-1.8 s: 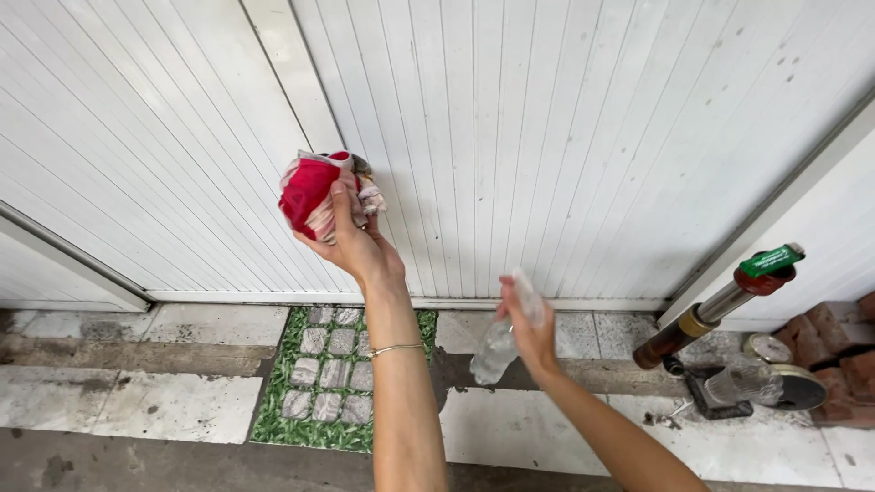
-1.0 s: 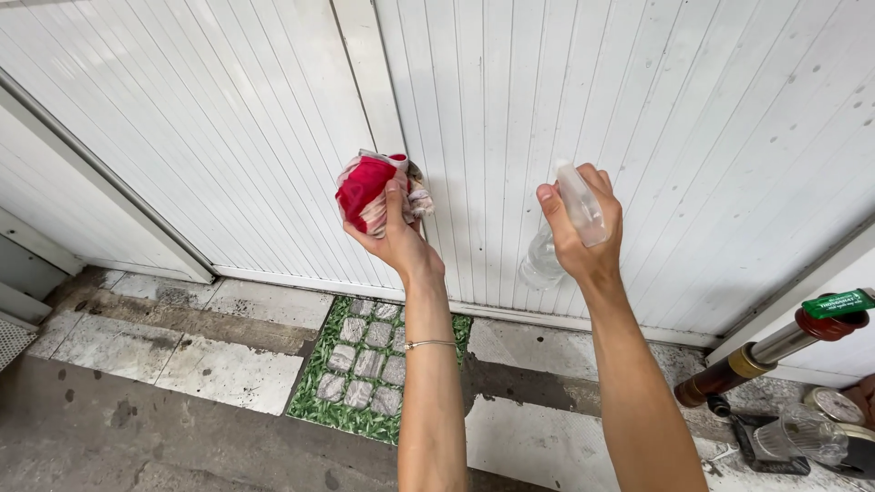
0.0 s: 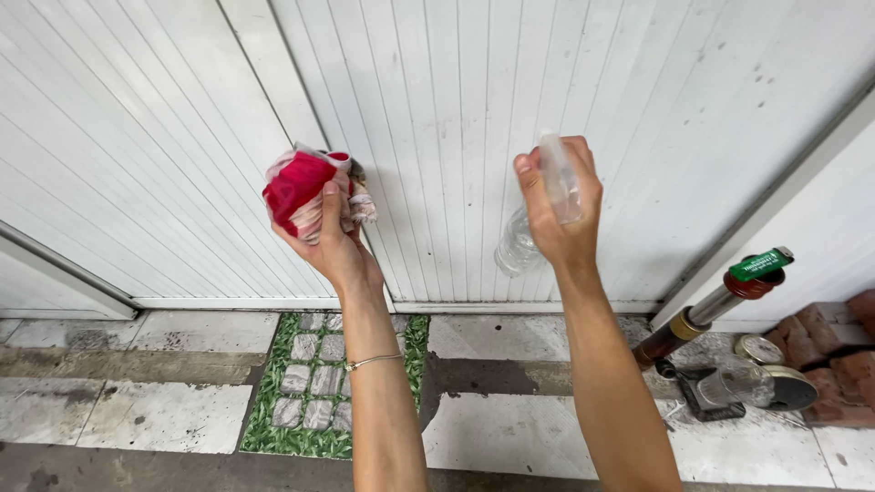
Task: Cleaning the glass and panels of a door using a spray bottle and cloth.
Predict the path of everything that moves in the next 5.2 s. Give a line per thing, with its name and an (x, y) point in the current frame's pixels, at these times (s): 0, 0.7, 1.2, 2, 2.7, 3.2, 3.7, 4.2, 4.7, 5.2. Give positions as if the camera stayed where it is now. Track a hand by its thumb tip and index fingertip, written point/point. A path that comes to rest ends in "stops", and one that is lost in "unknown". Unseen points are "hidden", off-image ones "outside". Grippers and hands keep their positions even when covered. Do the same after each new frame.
red and pale pink cloth: (316, 193) (368, 176) (377, 174) (373, 179) (375, 178) (360, 181) (305, 186) (287, 195) (295, 194) (294, 195)
clear plastic spray bottle: (532, 216) (564, 217) (654, 206) (719, 218) (631, 225) (553, 227) (513, 243) (495, 265) (478, 275) (463, 282)
left hand: (331, 184)/(268, 195) (393, 173)/(336, 156) (401, 170)/(340, 154) (397, 180)/(341, 156) (398, 181)/(338, 157) (385, 176)/(320, 158) (328, 174)/(260, 180) (308, 182)/(243, 197) (317, 181)/(252, 191) (317, 181)/(246, 193)
right hand: (516, 156)/(526, 172) (564, 153)/(568, 177) (695, 138)/(683, 165) (800, 144)/(769, 176) (653, 147)/(644, 162) (525, 176)/(542, 200) (481, 192)/(498, 220) (453, 218)/(470, 240) (437, 231)/(451, 239) (428, 247)/(443, 256)

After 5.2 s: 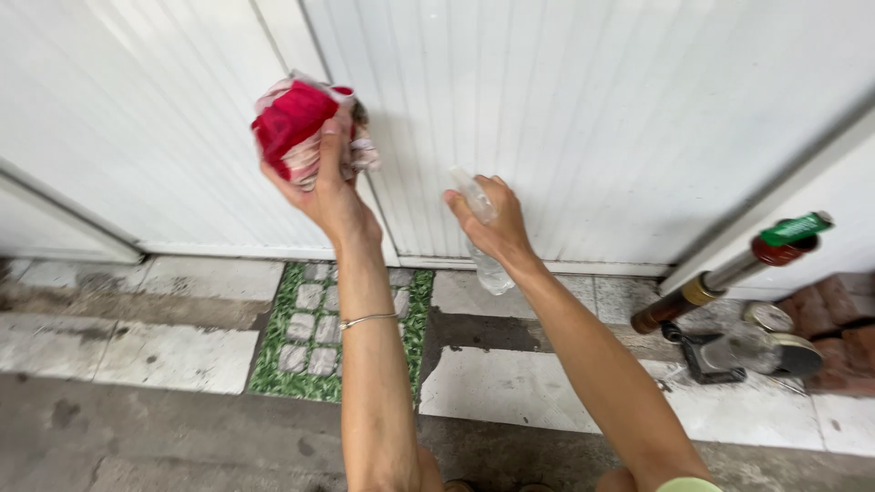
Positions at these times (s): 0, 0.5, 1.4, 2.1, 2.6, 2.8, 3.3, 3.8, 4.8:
red and pale pink cloth: (312, 130) (367, 117) (377, 111) (396, 118) (367, 112) (321, 57) (341, 4) (412, 226) outside
clear plastic spray bottle: (484, 236) (587, 259) (606, 284) (683, 311) (564, 341) (555, 338) (564, 343) (555, 335) (486, 279)
left hand: (336, 114)/(259, 125) (392, 103)/(323, 108) (406, 101)/(327, 106) (408, 115)/(352, 103) (357, 123)/(334, 112) (384, 69)/(289, 50) (379, 9)/outside (427, 235)/(424, 224) (341, 7)/outside
right hand: (449, 197)/(465, 208) (583, 196)/(581, 219) (606, 234)/(603, 246) (685, 256)/(672, 268) (543, 319)/(550, 313) (534, 320)/(541, 315) (543, 323)/(549, 316) (543, 318)/(550, 303) (471, 257)/(468, 243)

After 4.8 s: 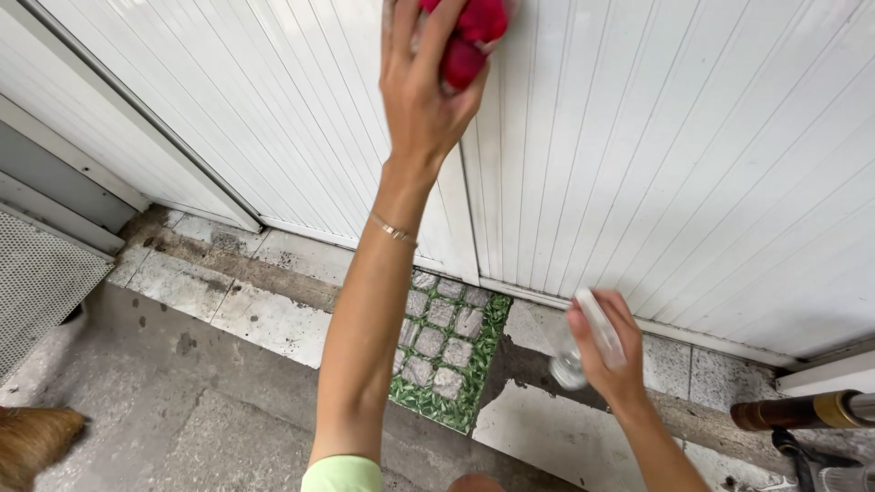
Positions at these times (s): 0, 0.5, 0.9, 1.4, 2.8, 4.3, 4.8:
red and pale pink cloth: (455, 30) (488, 132) (498, 289) (440, 251) (395, 239) (401, 245) (431, 243)
clear plastic spray bottle: (582, 347) (565, 309) (587, 330) (545, 258) (501, 278) (511, 349) (539, 259)
left hand: (488, 52)/outside (520, 143)/(511, 127) (491, 303)/(510, 285) (451, 265)/(445, 239) (412, 264)/(387, 230) (404, 261)/(390, 233) (441, 264)/(418, 233)
right hand: (570, 320)/(569, 301) (558, 273)/(555, 272) (573, 297)/(571, 292) (509, 214)/(521, 214) (470, 215)/(480, 237) (495, 301)/(497, 323) (518, 193)/(539, 203)

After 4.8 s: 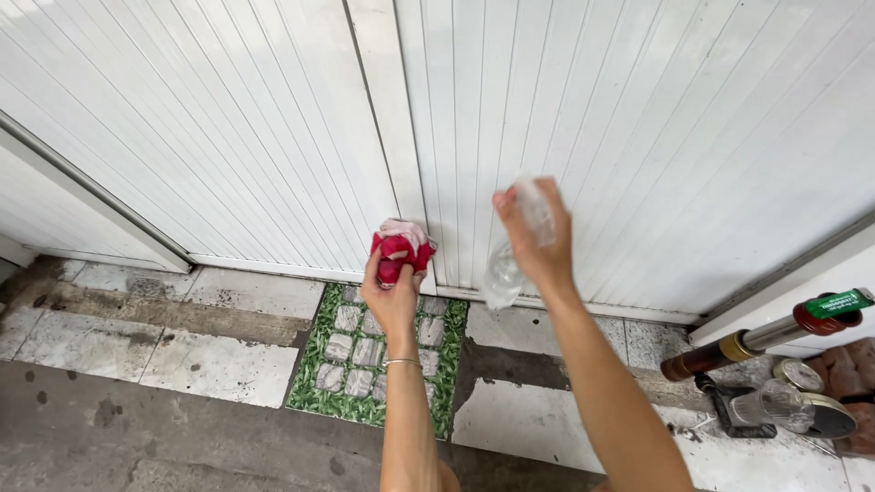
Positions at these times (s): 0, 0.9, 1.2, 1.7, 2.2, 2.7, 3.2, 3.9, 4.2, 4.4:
red and pale pink cloth: (401, 251) (430, 243) (463, 140) outside outside outside outside outside (720, 235) (758, 122)
clear plastic spray bottle: (514, 250) (558, 293) (570, 299) (659, 306) (731, 358) outside outside outside outside outside
left hand: (413, 269)/(386, 244) (442, 266)/(421, 231) (474, 164)/(468, 122) (519, 23)/outside outside outside outside outside (695, 233)/(753, 240) (758, 153)/(815, 128)
right hand: (490, 195)/(506, 202) (528, 233)/(537, 239) (565, 241)/(562, 246) (665, 261)/(651, 264) (748, 320)/(729, 321) outside outside outside outside outside

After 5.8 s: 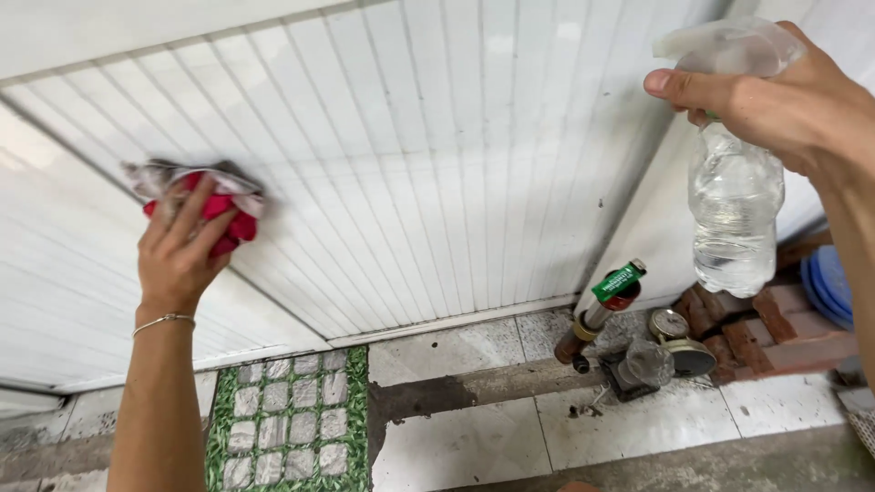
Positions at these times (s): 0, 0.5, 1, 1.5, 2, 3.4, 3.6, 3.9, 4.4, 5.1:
red and pale pink cloth: (205, 205) (186, 203) (192, 206) (465, 372) (450, 371) (453, 363) (456, 364) (452, 365) (434, 365) (441, 360)
clear plastic spray bottle: (734, 164) (514, 169) (523, 199) (504, 216) (464, 243) (239, 245) (252, 234) (213, 239) (112, 234) (86, 237)
left hand: (230, 230)/(231, 209) (225, 224)/(216, 199) (231, 224)/(223, 197) (474, 394)/(476, 380) (471, 381)/(463, 370) (467, 376)/(463, 367) (467, 378)/(467, 366) (470, 379)/(465, 364) (472, 360)/(466, 347) (486, 389)/(478, 380)
right hand: (659, 83)/(680, 89) (429, 90)/(451, 97) (441, 129)/(465, 103) (429, 154)/(443, 140) (379, 193)/(403, 165) (165, 188)/(208, 212) (181, 164)/(218, 186) (131, 166)/(177, 199) (9, 157)/(67, 177) outside

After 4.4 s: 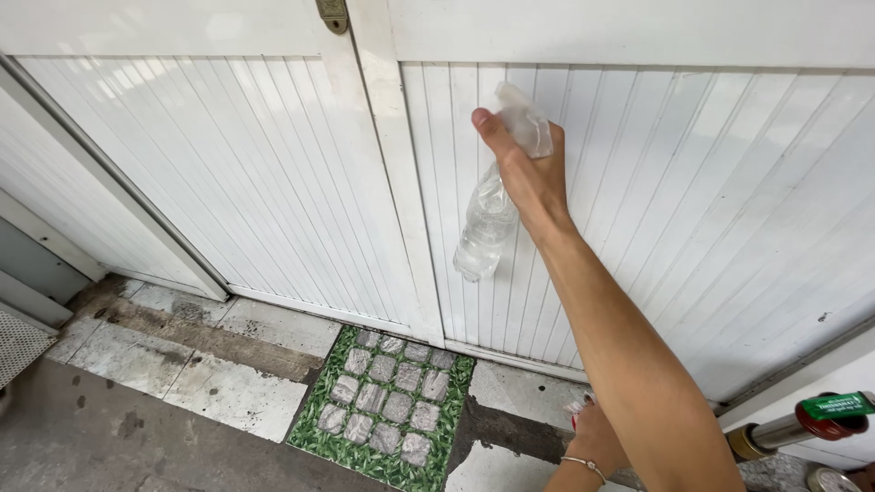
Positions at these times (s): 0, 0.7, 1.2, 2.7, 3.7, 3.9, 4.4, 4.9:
red and pale pink cloth: (585, 415) (586, 414) (581, 402) (656, 432) (670, 444) (668, 444) (663, 440) (648, 433)
clear plastic spray bottle: (495, 191) (454, 186) (512, 181) (873, 236) outside outside outside outside
left hand: (634, 429)/(627, 413) (632, 467)/(623, 453) (629, 411)/(622, 406) (664, 453)/(666, 442) (679, 463)/(681, 452) (680, 462)/(677, 452) (670, 462)/(675, 451) (658, 454)/(658, 442)
right hand: (478, 114)/(487, 140) (410, 113)/(423, 126) (494, 117)/(507, 150) outside/(872, 148) outside outside outside outside

